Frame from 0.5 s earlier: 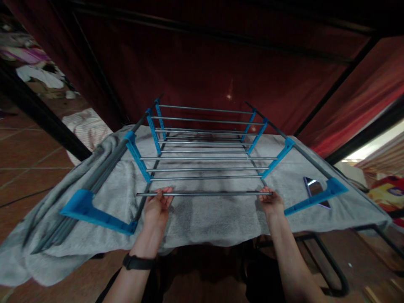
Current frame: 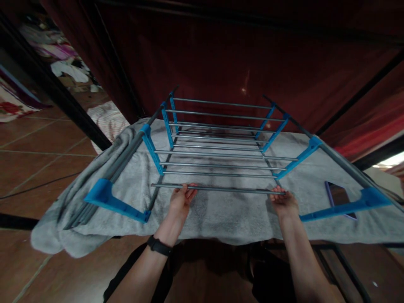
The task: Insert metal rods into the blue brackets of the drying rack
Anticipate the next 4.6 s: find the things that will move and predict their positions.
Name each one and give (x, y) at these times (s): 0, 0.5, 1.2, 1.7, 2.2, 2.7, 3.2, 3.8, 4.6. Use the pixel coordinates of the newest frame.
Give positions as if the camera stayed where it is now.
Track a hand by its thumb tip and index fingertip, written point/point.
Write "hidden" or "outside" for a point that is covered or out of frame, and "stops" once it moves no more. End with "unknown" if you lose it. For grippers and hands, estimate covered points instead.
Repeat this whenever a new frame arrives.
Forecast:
grey metal rod: (215, 189) (217, 188) (218, 187) (217, 189) (216, 190) (220, 191) (225, 193) (224, 193) (230, 192)
left hand: (187, 186)/(186, 185) (195, 188)/(192, 187) (198, 188)/(195, 187) (204, 191)/(206, 189) (205, 190)/(205, 190) (207, 191)/(205, 191) (202, 191)/(200, 192) (198, 190)/(196, 193) (173, 187)/(180, 188)
right hand: (284, 195)/(284, 191) (265, 189)/(267, 186) (252, 187)/(255, 188) (250, 186)/(254, 190) (248, 188)/(251, 190) (247, 192)/(249, 190) (250, 192)/(251, 193) (248, 194)/(249, 192) (253, 192)/(254, 191)

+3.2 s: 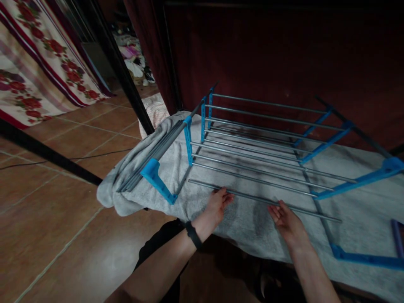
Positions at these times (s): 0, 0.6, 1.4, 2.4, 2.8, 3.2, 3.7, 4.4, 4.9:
grey metal rod: (250, 197) (249, 197) (256, 197) (249, 195) (241, 194) (233, 188) (232, 186) (234, 187) (238, 186)
left hand: (226, 189)/(224, 190) (222, 186)/(220, 189) (200, 178)/(207, 180) (220, 183)/(223, 185) (232, 191)/(231, 190) (224, 185)/(222, 185) (223, 182)/(222, 185) (224, 182)/(223, 184) (223, 181)/(223, 180)
right hand: (279, 203)/(280, 205) (276, 205)/(278, 203) (283, 204)/(284, 203) (274, 201)/(276, 201) (265, 199)/(266, 200) (282, 200)/(285, 200) (309, 204)/(311, 205) (305, 204)/(307, 205) (305, 202)/(309, 206)

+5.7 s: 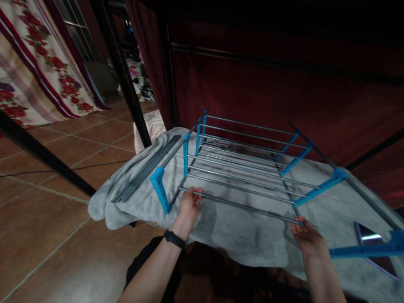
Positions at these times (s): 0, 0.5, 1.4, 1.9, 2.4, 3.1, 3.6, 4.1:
grey metal rod: (236, 205) (246, 207) (234, 203) (232, 200) (234, 201) (231, 197) (233, 197) (243, 200)
left hand: (193, 188)/(192, 188) (193, 187)/(195, 188) (226, 198)/(221, 198) (225, 198)/(222, 195) (228, 200)/(227, 197) (220, 195)/(220, 192) (222, 196)/(222, 193) (218, 193)/(217, 193)
right hand: (299, 224)/(303, 219) (294, 227)/(296, 222) (255, 208)/(258, 210) (259, 209)/(263, 209) (261, 208)/(265, 210) (295, 214)/(294, 214) (290, 212)/(293, 215) (292, 217)/(293, 215)

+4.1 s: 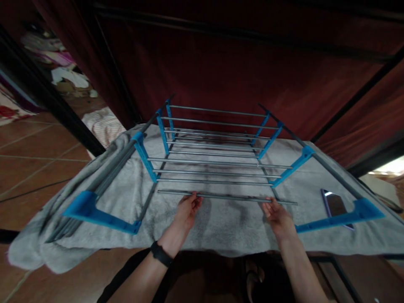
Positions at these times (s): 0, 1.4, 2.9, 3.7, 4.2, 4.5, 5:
grey metal rod: (224, 196) (227, 197) (209, 194) (212, 196) (220, 199) (227, 197) (228, 197)
left hand: (196, 195)/(195, 196) (189, 190)/(185, 194) (201, 196)/(199, 192) (205, 196)/(203, 194) (214, 199)/(212, 199) (204, 194)/(203, 195) (177, 191)/(181, 192)
right hand: (272, 201)/(273, 200) (276, 200)/(278, 199) (267, 195)/(268, 196) (259, 196)/(263, 199) (242, 200)/(245, 201) (251, 197)/(252, 197) (255, 197)/(255, 197)

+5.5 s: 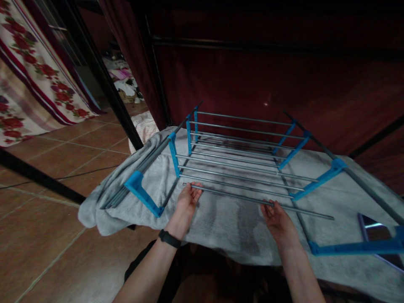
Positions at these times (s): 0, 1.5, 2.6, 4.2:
grey metal rod: (246, 199) (229, 200) (228, 197) (232, 196)
left hand: (190, 184)/(193, 184) (238, 204)/(233, 200) (231, 198)/(227, 197) (180, 181)/(183, 179)
right hand: (273, 202)/(273, 203) (244, 203)/(246, 205) (289, 208)/(285, 206) (309, 220)/(310, 218)

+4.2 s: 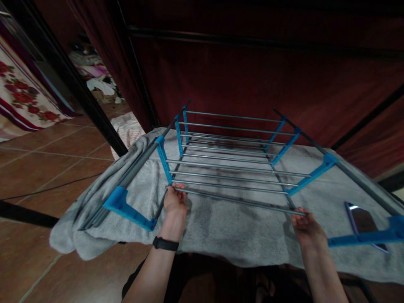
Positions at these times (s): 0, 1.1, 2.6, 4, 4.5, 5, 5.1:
grey metal rod: (230, 199) (233, 200) (211, 196) (230, 195) (222, 202) stops
left hand: (172, 188)/(176, 186) (229, 199)/(225, 199) (250, 201)/(251, 196) (223, 200)/(227, 193) (221, 205)/(223, 203) stops
right hand: (304, 214)/(306, 213) (251, 204)/(254, 204) (259, 200)/(260, 200) (280, 202)/(281, 199) (295, 202)/(296, 202) stops

